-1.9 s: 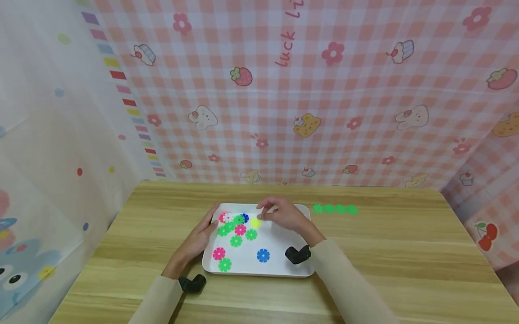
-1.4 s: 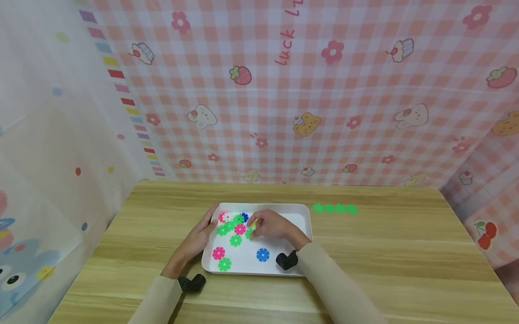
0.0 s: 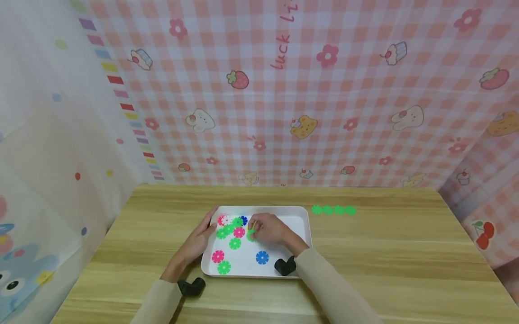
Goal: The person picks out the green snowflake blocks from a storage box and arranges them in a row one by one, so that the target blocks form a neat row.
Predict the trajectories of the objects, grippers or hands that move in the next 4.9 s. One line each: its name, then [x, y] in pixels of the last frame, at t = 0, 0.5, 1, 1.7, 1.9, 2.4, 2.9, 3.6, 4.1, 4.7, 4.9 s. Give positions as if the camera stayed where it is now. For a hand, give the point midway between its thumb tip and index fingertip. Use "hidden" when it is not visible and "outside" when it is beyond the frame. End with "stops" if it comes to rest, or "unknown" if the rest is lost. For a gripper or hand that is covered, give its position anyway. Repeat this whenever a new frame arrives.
green snowflake block: [251, 235] [256, 227] [265, 219] [287, 209] [298, 207] [333, 204] [361, 207] stops
right hand: [250, 230] [256, 221] [263, 215] [283, 204] [295, 202] [328, 200] [355, 201] stops

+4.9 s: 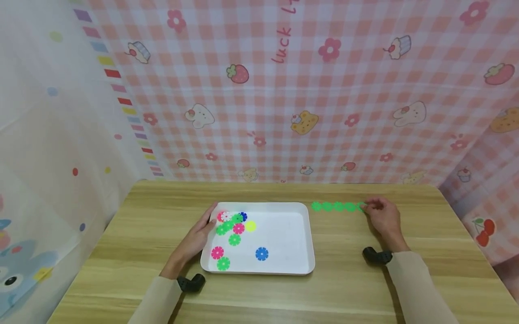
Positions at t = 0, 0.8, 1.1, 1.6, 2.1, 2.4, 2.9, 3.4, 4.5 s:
right hand: [358, 201] [354, 195] [331, 187] [283, 199] [243, 221] [235, 232] [232, 236] [234, 238] [236, 232]

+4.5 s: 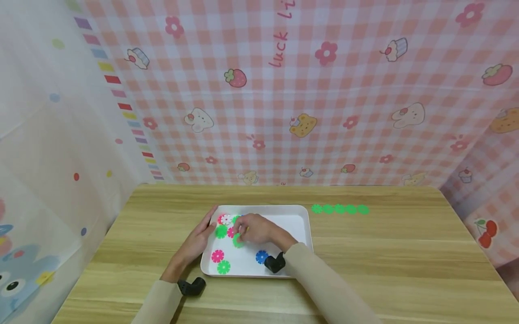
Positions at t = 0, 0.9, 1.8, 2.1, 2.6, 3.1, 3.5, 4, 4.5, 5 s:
green snowflake block: [238, 240] [255, 222] [310, 205] [337, 205] [374, 204] [375, 208] stops
right hand: [236, 235] [253, 217] [308, 202] [333, 200] [370, 198] [371, 203] [371, 204] [372, 204] [366, 199] [316, 191]

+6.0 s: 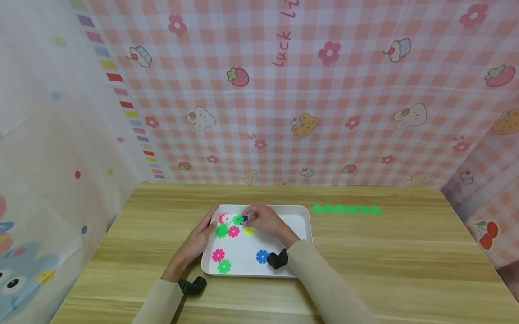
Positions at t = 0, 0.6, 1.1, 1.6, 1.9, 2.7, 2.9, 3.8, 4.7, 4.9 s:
green snowflake block: [238, 220] [239, 224] [239, 226] [238, 229] [240, 228] [268, 217] [289, 214] [382, 202] [390, 209] [390, 209]
right hand: [242, 219] [238, 221] [239, 224] [240, 225] [240, 223] [268, 212] [287, 209] [378, 198] [385, 205] [385, 205]

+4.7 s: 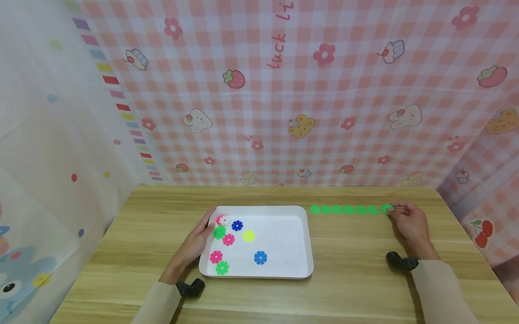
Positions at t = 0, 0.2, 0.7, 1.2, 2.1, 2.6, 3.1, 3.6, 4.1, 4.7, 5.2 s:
right hand: [382, 204] [381, 205] [382, 207] [384, 206] [350, 189] [310, 193] [268, 209] [236, 232] [223, 257] stops

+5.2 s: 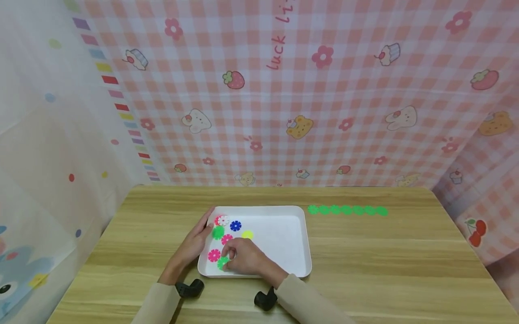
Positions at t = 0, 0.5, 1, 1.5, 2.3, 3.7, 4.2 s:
green snowflake block: [223, 264] [224, 262] [236, 251] [263, 232] [336, 209] [393, 209] [393, 210]
right hand: [225, 260] [227, 256] [237, 244] [263, 226] [333, 204] [389, 206] [391, 207]

